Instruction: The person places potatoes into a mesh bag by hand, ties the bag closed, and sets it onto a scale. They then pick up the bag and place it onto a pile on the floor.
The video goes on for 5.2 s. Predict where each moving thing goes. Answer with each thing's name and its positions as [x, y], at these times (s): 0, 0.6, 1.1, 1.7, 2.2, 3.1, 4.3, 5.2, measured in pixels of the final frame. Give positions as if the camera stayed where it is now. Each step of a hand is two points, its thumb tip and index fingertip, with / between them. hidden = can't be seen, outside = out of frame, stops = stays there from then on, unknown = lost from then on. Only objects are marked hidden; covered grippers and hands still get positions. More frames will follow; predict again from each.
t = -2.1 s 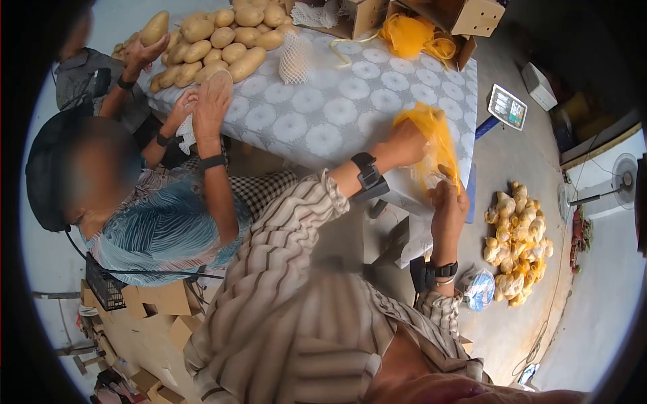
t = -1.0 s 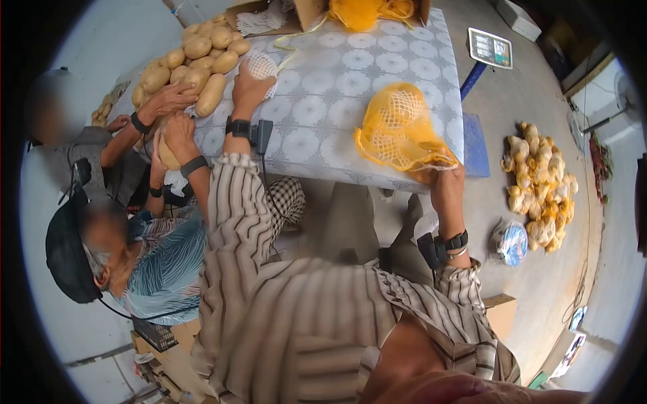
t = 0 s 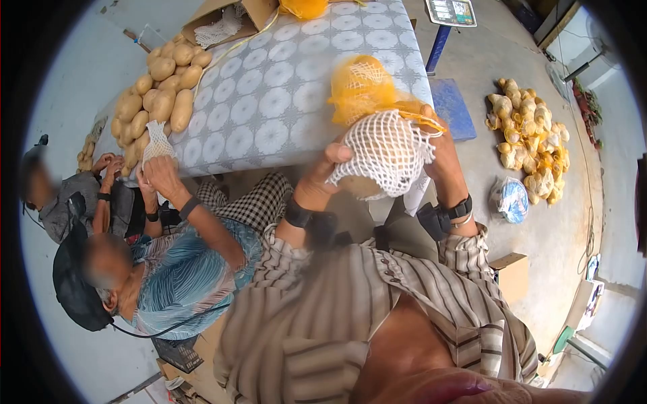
yellow mesh bag: [366, 91] [375, 86] [377, 96] [369, 118] [368, 72] [356, 69] [360, 70] [367, 72]
potato in white foam net: [382, 154] [381, 132] [370, 120] [387, 109] [368, 63] stops
potato in white foam net: hidden hidden hidden hidden hidden [171, 145] [171, 145] [294, 138]
left hand: [346, 148]/[383, 131] [384, 133]/[388, 109] [354, 102]/[366, 89] [370, 142]/[367, 116] [376, 92]/[379, 80] [305, 120]/[300, 134] [277, 93]/[269, 84] [257, 144]/[280, 125]
right hand: [422, 108]/[398, 109] [438, 111]/[422, 127] [416, 132]/[395, 137] [382, 179]/[378, 179] [417, 120]/[410, 124] [405, 104]/[401, 110] [411, 108]/[404, 112] [422, 101]/[410, 105]

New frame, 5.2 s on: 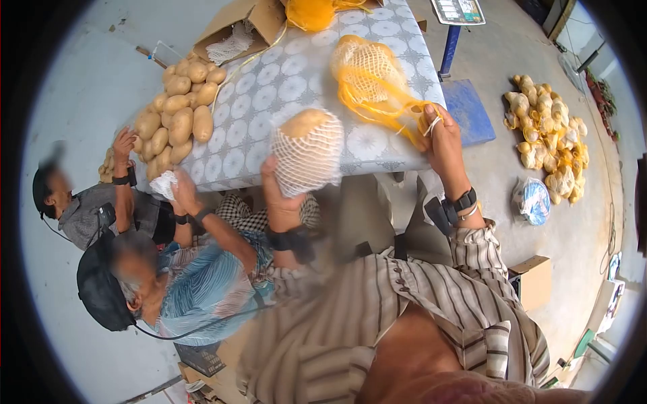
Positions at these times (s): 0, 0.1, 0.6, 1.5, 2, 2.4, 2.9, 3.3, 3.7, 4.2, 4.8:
yellow mesh bag: [372, 83] [372, 83] [374, 74] [383, 82] [365, 64] [373, 71] [369, 70] [367, 71] stops
potato in white foam net: [307, 151] [329, 155] [393, 138] [399, 99] [382, 71] [396, 83] stops
left hand: [272, 158]/[294, 139] [287, 161]/[314, 142] [362, 119]/[389, 114] [402, 115]/[389, 93] [391, 91]/[371, 59] [316, 131]/[315, 143] [310, 128]/[308, 144] stops
right hand: [427, 107]/[416, 112] [431, 107]/[418, 111] [442, 119]/[428, 114] [401, 178]/[387, 171] [416, 115]/[408, 113] [411, 115]/[404, 111] stops

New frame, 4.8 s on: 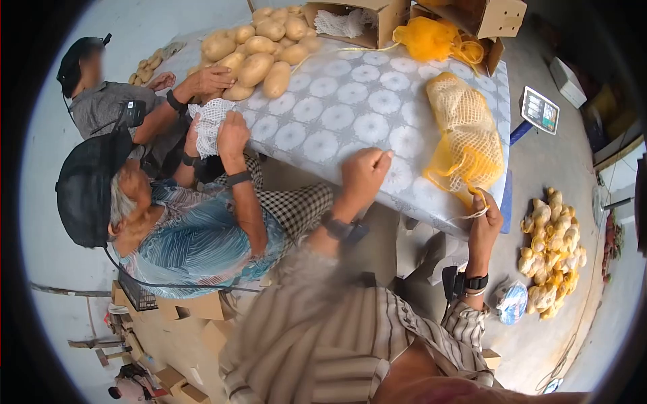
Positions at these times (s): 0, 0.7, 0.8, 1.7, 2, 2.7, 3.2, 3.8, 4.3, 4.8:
left hand: [386, 153]/[375, 163] [344, 128]/[340, 129] stops

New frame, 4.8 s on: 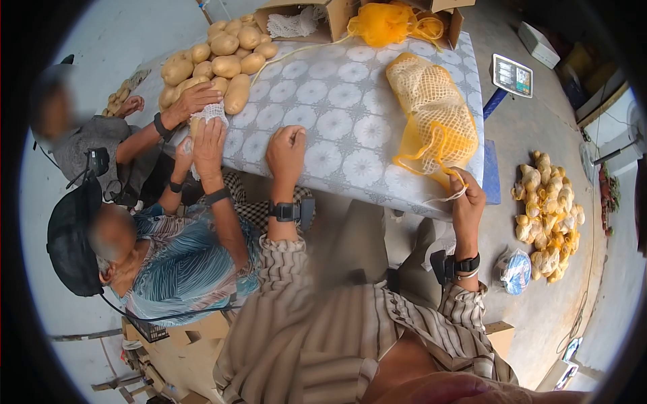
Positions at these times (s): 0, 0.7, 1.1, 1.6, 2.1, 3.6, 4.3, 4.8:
potato in white foam net: [206, 121] [206, 121] [206, 121] [206, 121] [206, 121] [206, 121] [206, 121] [226, 126]
left hand: [302, 132]/[301, 132] [302, 135]/[302, 134] [303, 135]/[302, 132] [302, 133]/[302, 132] [302, 134]/[302, 132] [301, 133]/[301, 132] [295, 135]/[293, 129] [247, 123]/[224, 105]

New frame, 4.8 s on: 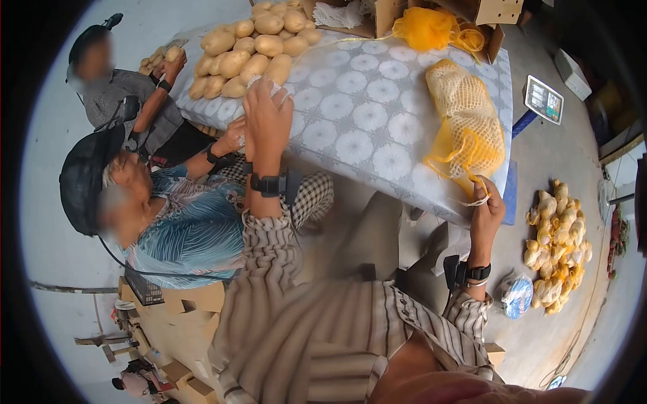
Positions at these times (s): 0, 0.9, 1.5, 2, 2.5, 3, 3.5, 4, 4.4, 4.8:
yellow mesh bag: [465, 121] [474, 133] [476, 132] [471, 131] [471, 131] [467, 121] [473, 119] [473, 105] [468, 101] [462, 108]
potato in white foam net: [266, 99] [385, 84] [462, 177] [483, 225] [451, 217] [431, 211] [492, 200] [501, 144] [478, 97] [466, 113]
left hand: [288, 98]/[269, 78] [375, 103]/[372, 63] [410, 182]/[423, 139] [448, 224]/[470, 188] [418, 220]/[446, 189] [395, 219]/[422, 185] [455, 201]/[482, 176] [489, 168]/[468, 89] [479, 119]/[454, 63] [458, 114]/[450, 91]
right hand: [479, 183]/[474, 179] [496, 183]/[485, 178] [510, 186]/[492, 182] [493, 208]/[496, 194] [527, 219]/[539, 197] [469, 169]/[479, 155] [523, 182]/[517, 170] [531, 182]/[522, 174] [495, 177]/[484, 171] [484, 174]/[496, 164]

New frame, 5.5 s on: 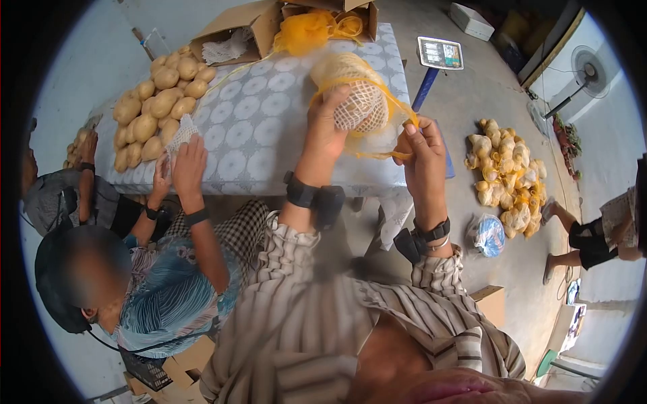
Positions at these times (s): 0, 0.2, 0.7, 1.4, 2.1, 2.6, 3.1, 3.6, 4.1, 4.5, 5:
yellow mesh bag: [354, 96] [357, 100] [362, 100] [345, 114] [356, 132] [373, 150] [377, 132] [377, 131] [387, 138] [408, 163] [393, 144]
potato in white foam net: [359, 106] [356, 97] [358, 81] [362, 152] [362, 152] [362, 152] [362, 152] [362, 152] [362, 152] [362, 152] hidden
potato in white foam net: [181, 144] [181, 144] [181, 144] [181, 144] [181, 144] [181, 144] [181, 144] [301, 117] [368, 225] [432, 240] [408, 191]
left hand: [344, 88]/[348, 79] [371, 98]/[347, 78] [371, 90]/[343, 63] [331, 142]/[302, 121] [308, 151]/[301, 144] [367, 201]/[354, 199] [349, 156]/[347, 143] [309, 129]/[287, 100] [347, 236]/[344, 191] [412, 232]/[413, 189] [400, 184]/[395, 143]
right hand: [410, 126]/[407, 124] [399, 145]/[398, 138] [400, 166]/[399, 161] [384, 182]/[378, 178] [379, 208]/[374, 203] [378, 210]/[374, 198] [391, 184]/[384, 181] [393, 188]/[386, 181] [412, 194]/[403, 185] [438, 230]/[433, 219] [436, 215]/[439, 200]

